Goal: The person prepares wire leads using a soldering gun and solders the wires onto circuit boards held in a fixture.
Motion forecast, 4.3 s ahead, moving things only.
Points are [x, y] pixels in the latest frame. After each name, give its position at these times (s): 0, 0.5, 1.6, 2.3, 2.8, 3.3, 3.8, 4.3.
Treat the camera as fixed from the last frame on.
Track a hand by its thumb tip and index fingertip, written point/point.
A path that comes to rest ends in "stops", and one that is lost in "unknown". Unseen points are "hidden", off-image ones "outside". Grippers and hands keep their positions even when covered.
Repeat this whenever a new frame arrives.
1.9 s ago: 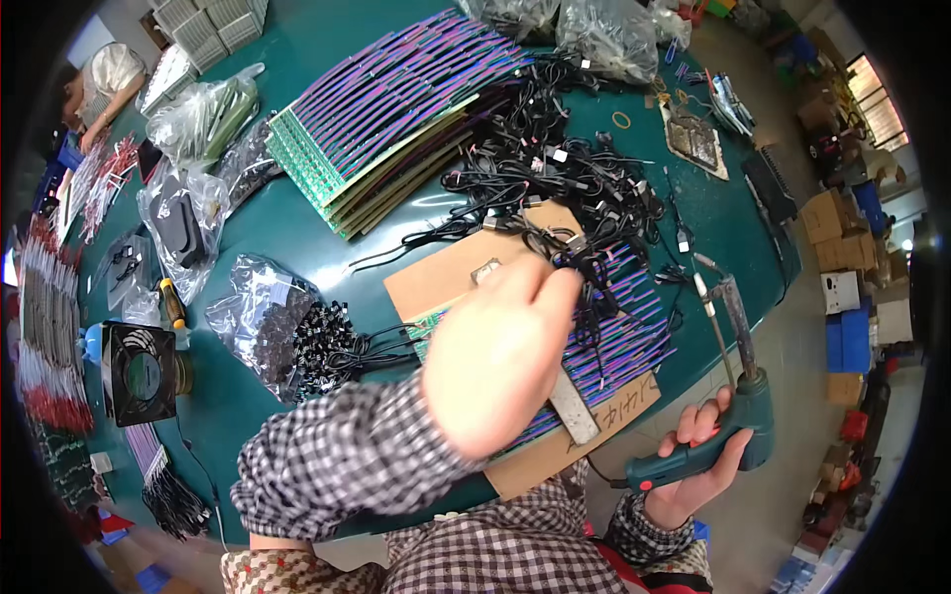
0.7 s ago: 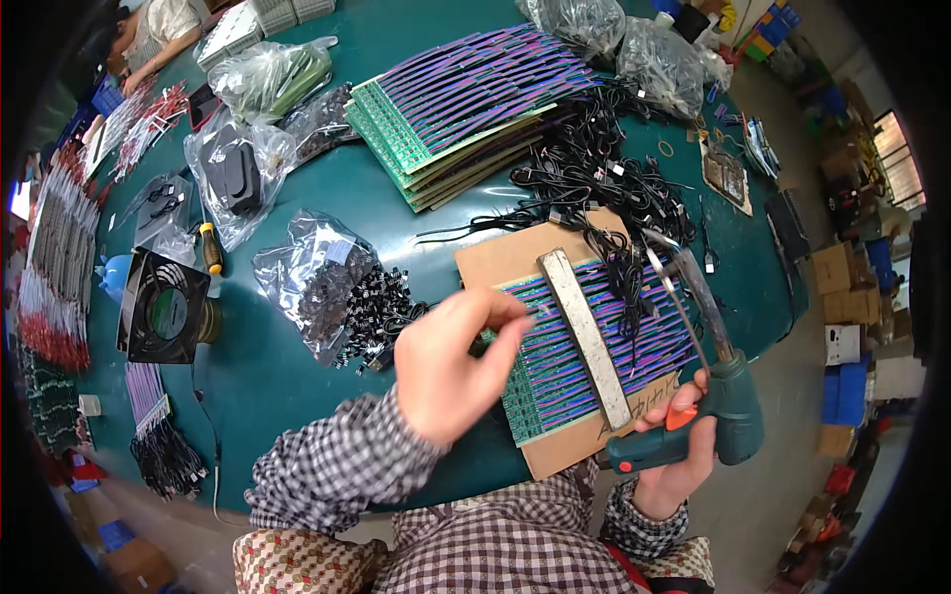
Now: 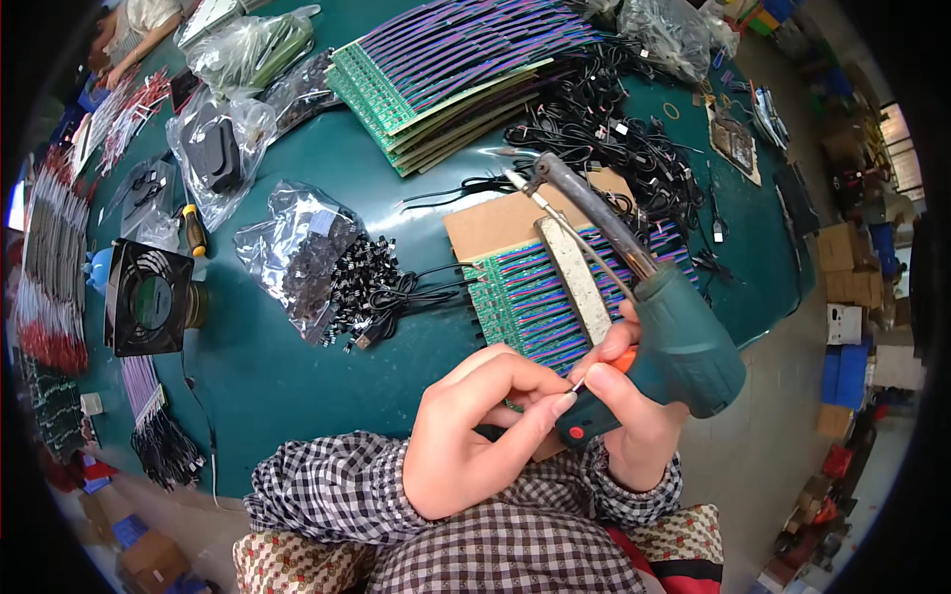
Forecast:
green soldering gun: [676, 319] [672, 325] [657, 339] [677, 404] [653, 421] [631, 422] [630, 421] [647, 424]
black USB cable: [498, 428] [495, 428] [481, 426] [451, 303] [459, 306] stops
left hand: [557, 407]/[555, 391] [551, 398]/[546, 388] [540, 407]/[537, 392] [478, 299]/[468, 295] [479, 304]/[469, 295] stops
right hand: [586, 373]/[612, 298] [574, 378]/[618, 300] [564, 406]/[593, 327] [659, 440]/[638, 392] [625, 455]/[612, 428] [590, 452]/[606, 419] [584, 455]/[605, 423] [609, 455]/[602, 443]

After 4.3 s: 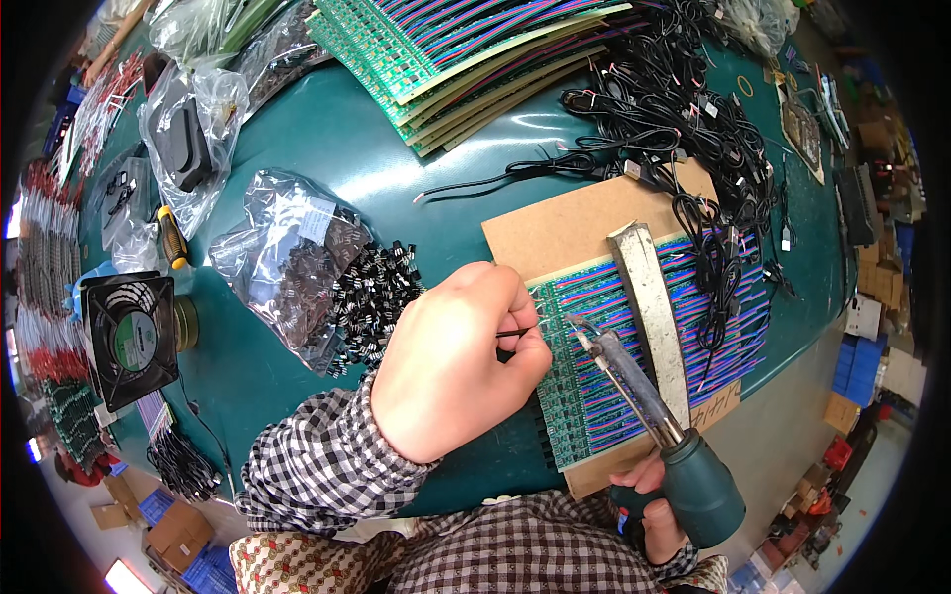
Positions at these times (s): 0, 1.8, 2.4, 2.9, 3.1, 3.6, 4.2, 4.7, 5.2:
green soldering gun: [694, 469] [680, 472] [687, 475] [793, 455] [806, 437] [818, 445] [806, 427] [774, 417] [770, 429]
black USB cable: [505, 345] hidden [497, 356] [460, 343] [445, 338] stops
black USB cable: [719, 290] [719, 290] [719, 290] [719, 290] [719, 290] [771, 303] [623, 473] [601, 493] [606, 493]
right hand: [652, 504]/[644, 478] [638, 511]/[631, 483] [645, 514]/[634, 486] [785, 488]/[771, 424] [804, 464]/[793, 407] [796, 463]/[807, 407] [697, 453]/[754, 398] [653, 457]/[704, 398] [646, 454]/[714, 390]

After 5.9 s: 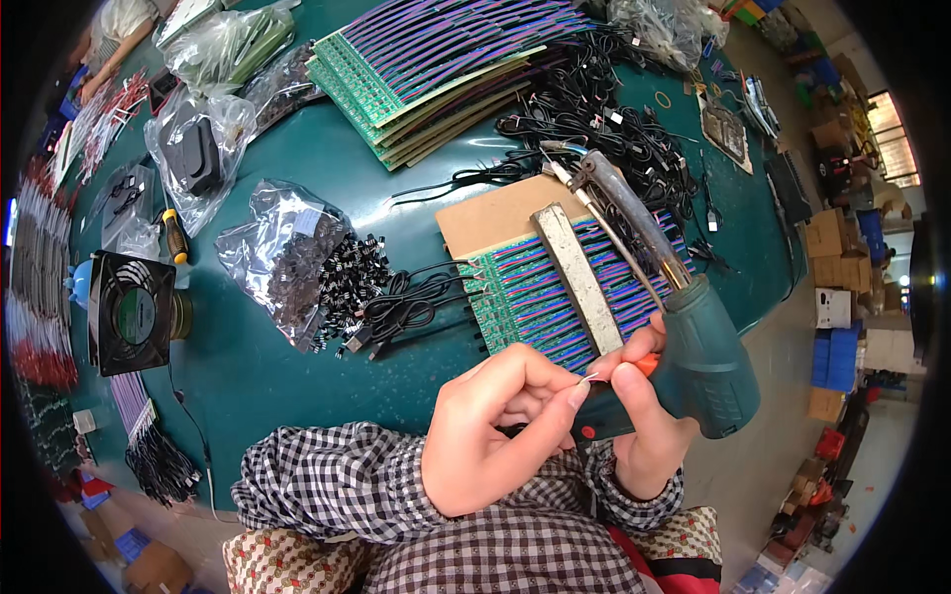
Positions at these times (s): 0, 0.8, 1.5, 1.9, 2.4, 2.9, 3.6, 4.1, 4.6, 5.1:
green soldering gun: [698, 327] [672, 381] [655, 433] [639, 429] [635, 428] [651, 430] [657, 422] [655, 425] [652, 429] [645, 434]
black USB cable: [514, 429] [439, 364] [462, 330] [461, 330] [461, 331] [461, 331] [456, 335] [452, 334] [461, 327] [460, 328]
left hand: [571, 397]/[567, 394] [483, 347]/[479, 340] [479, 316]/[472, 307] [479, 318]/[473, 308] [480, 316]/[473, 307] [479, 317]/[474, 308] stops
right hand: [612, 380]/[643, 309] [588, 433]/[615, 360] [625, 463]/[608, 439] [595, 462]/[606, 430] [599, 455]/[604, 431] [615, 461]/[603, 444] [629, 456]/[601, 427] [622, 458]/[600, 432] [617, 463]/[598, 441] [602, 470]/[601, 442]

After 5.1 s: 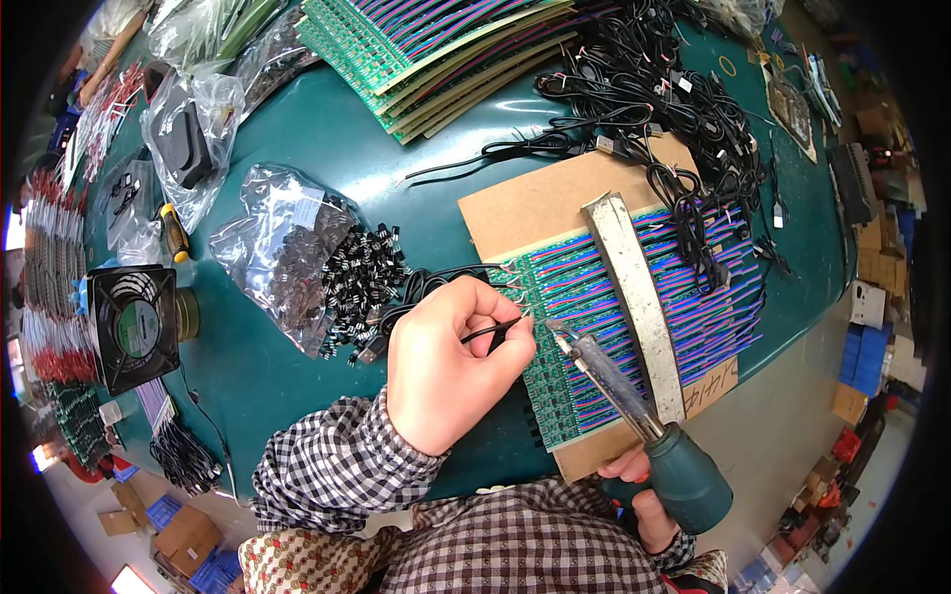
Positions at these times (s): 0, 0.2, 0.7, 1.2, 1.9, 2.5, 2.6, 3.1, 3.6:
green soldering gun: [681, 462] [677, 460] [676, 458] [681, 461] [807, 405] [816, 415] [826, 411] [780, 366] [764, 373]
black USB cable: [489, 336] [489, 335] [491, 334] [488, 336] [453, 325] [424, 315] stops
black USB cable: [695, 245] [695, 245] [695, 245] [695, 245] [695, 245] [685, 330] [464, 381] [433, 389] [434, 386]
left hand: [519, 322]/[503, 321] [520, 323]/[504, 322] [520, 322]/[504, 321] [519, 322]/[503, 322] [592, 357]/[652, 305] [677, 402]/[701, 384] [645, 477]/[652, 468] [567, 501]/[589, 483] [595, 472]/[593, 455]
right hand: [630, 498]/[633, 461] [613, 499]/[634, 441] [612, 496]/[633, 437] [640, 497]/[627, 471] [809, 429]/[786, 376] [808, 432]/[800, 378] [806, 424]/[808, 360] [654, 432]/[719, 332] [636, 434]/[700, 333]

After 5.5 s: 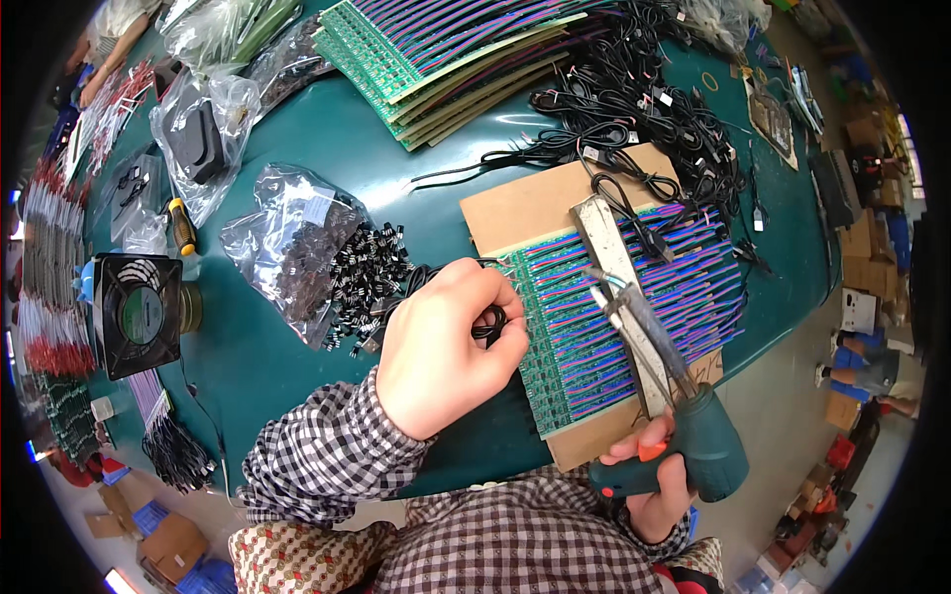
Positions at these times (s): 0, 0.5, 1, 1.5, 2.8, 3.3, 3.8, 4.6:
green soldering gun: [703, 426] [675, 459] [667, 455] [666, 454] [674, 457] [668, 460] [667, 461] [759, 415]
black USB cable: [630, 217] [630, 217] [630, 217] [630, 217] [630, 217] [630, 217] [630, 217] [647, 231]
right hand: [664, 461]/[657, 405] [641, 486]/[622, 458] [622, 484]/[617, 465] [619, 483]/[615, 465] [641, 487]/[619, 456] [613, 492]/[619, 461] [610, 494]/[616, 463] [764, 440]/[737, 395]

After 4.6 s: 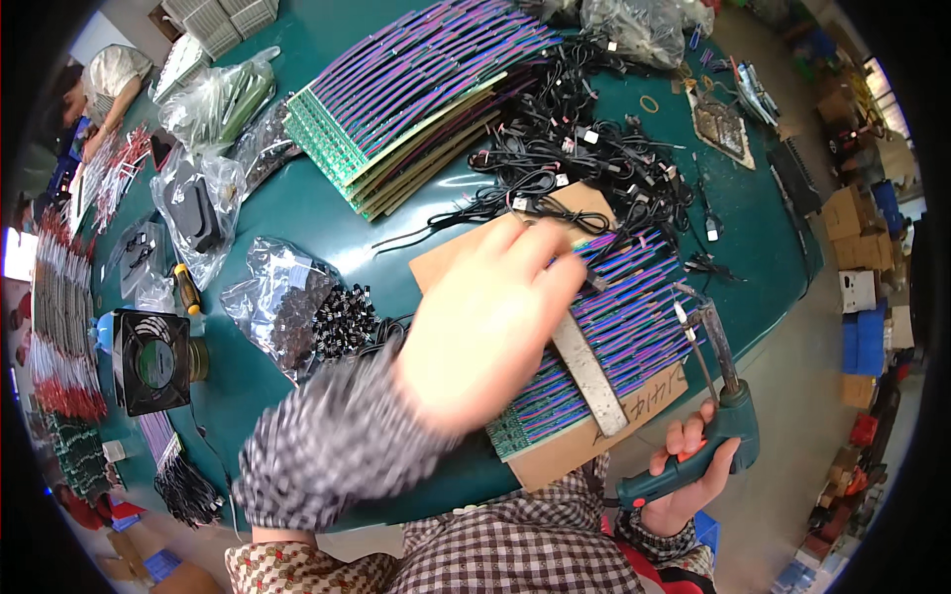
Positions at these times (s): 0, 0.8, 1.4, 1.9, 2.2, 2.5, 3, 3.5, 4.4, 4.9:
green soldering gun: [731, 419] [691, 358] [647, 360] [643, 354] [645, 356] [643, 348] [649, 360] [653, 369] [650, 389] [677, 422]
black USB cable: [572, 264] [473, 369] [494, 452] [503, 464] [499, 471] [511, 480] [480, 464] [477, 471] [476, 462] [442, 374]
left hand: [544, 317]/[561, 291] [458, 386]/[428, 332] [493, 451]/[495, 435] [508, 440]/[517, 425] [511, 433]/[529, 430] [523, 455]/[537, 448] [520, 450]/[525, 435] [519, 448]/[516, 437] [524, 449]/[520, 436] [461, 374]/[460, 366]
right hand: [740, 443]/[705, 404] [610, 415]/[651, 326] [542, 421]/[576, 345] [547, 419]/[586, 337] [549, 424]/[588, 338] [562, 418]/[595, 334] [556, 428]/[594, 344] [552, 431]/[597, 348] [560, 446]/[601, 369] [637, 457]/[638, 400]

